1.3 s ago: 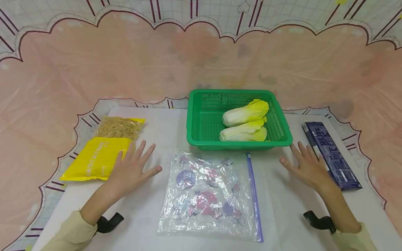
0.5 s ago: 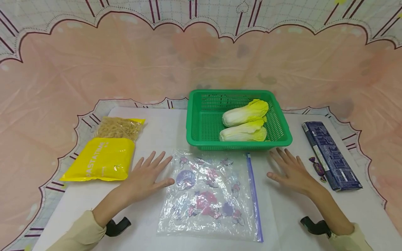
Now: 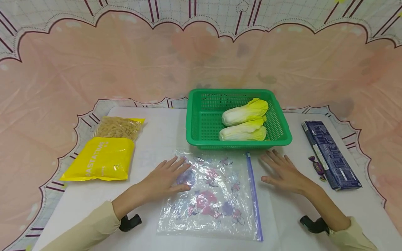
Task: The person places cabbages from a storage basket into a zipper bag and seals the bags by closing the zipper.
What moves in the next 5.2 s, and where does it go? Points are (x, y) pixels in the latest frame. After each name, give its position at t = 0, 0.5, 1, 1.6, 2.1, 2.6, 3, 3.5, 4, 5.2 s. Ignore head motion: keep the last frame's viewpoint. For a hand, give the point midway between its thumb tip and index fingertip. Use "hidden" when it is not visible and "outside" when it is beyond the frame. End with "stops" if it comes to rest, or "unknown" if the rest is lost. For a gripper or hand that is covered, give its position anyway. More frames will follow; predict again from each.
clear zipper bag with purple seal: (210, 195) (210, 195) (210, 195) (210, 195) (210, 195) (211, 194) (211, 194) (212, 194) (214, 195) (218, 200)
left hand: (186, 176) (208, 181) (235, 181) (248, 176) (250, 178) (248, 176) (245, 175) (242, 173) (239, 182) (212, 182)
right hand: (257, 167) (255, 173) (254, 181) (253, 188) (253, 191) (253, 188) (252, 187) (250, 186) (250, 183) (259, 189)

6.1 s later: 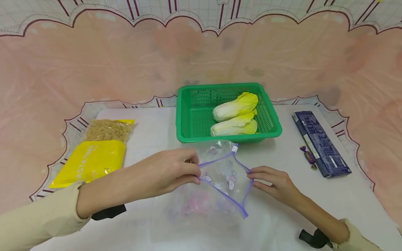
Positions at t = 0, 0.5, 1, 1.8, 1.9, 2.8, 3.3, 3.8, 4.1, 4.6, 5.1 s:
clear zipper bag with purple seal: (209, 187) (204, 187) (201, 185) (190, 188) (190, 188) (187, 187) (187, 185) (185, 186) (184, 186) (181, 185) (180, 185)
left hand: (194, 182) (192, 187) (190, 184) (178, 183) (177, 182) (175, 177) (176, 168) (173, 170) (171, 171) stops
right hand: (247, 181) (240, 178) (236, 177) (241, 148) (240, 139) (221, 127) (220, 127) (219, 130) (217, 130) stops

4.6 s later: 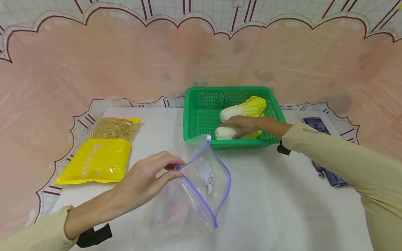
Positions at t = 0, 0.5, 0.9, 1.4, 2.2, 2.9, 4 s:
clear zipper bag with purple seal: (190, 188) (189, 189) (187, 190) (185, 191) (185, 188) (186, 188) (164, 194)
napa cabbage with loose leaf: (238, 132) (238, 131) (238, 128) (245, 120) (254, 118) (243, 155) (214, 178)
right hand: (222, 133) (222, 133) (220, 128) (226, 115) (243, 111) (225, 148) (186, 175)

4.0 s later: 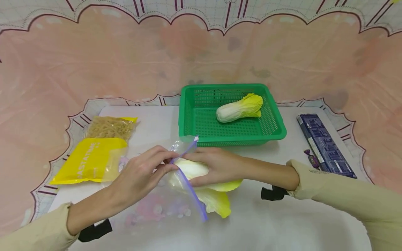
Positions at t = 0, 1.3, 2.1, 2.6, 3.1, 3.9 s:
clear zipper bag with purple seal: (157, 192) (135, 189) (140, 198) (140, 199) (136, 197) (150, 192)
napa cabbage with loose leaf: (206, 176) hidden (182, 200) (176, 201) (180, 195) (188, 181)
left hand: (174, 164) (176, 171) (179, 175) (179, 178) (174, 174) (166, 167)

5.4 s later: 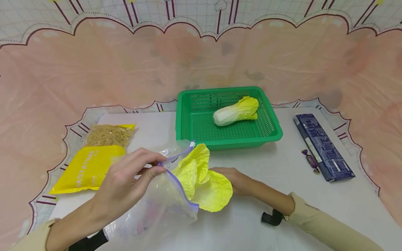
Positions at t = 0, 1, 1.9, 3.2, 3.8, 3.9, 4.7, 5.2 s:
clear zipper bag with purple seal: (154, 197) (155, 195) (172, 171) (166, 167) (170, 174) (170, 174) (171, 173) (168, 177)
napa cabbage with loose leaf: (187, 181) (189, 184) (177, 164) (156, 160) (157, 168) (158, 169) (160, 181) (153, 182)
left hand: (162, 168) (164, 167) (130, 158) (104, 151) (110, 155) (112, 156) (121, 159) (121, 158)
right hand: (204, 183) (208, 185) (211, 151) (215, 134) (223, 142) (223, 142) (215, 148) (212, 142)

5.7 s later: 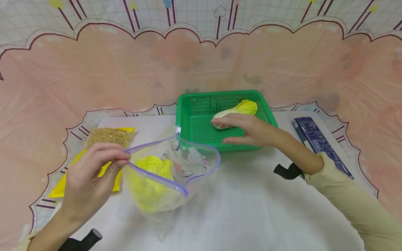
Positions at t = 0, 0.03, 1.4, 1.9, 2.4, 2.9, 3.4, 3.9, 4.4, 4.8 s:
compact napa cabbage: (236, 114) (236, 114) (236, 114) (236, 114) (233, 117) (234, 117) (227, 114) (223, 90) (211, 128) (211, 143)
left hand: (123, 160) (123, 160) (133, 159) (133, 159) (134, 159) (134, 160) (136, 160) (140, 159) stops
right hand: (214, 135) (214, 134) (210, 114) (211, 115) (212, 119) (212, 120) (209, 112) (212, 78) (201, 127) (180, 147)

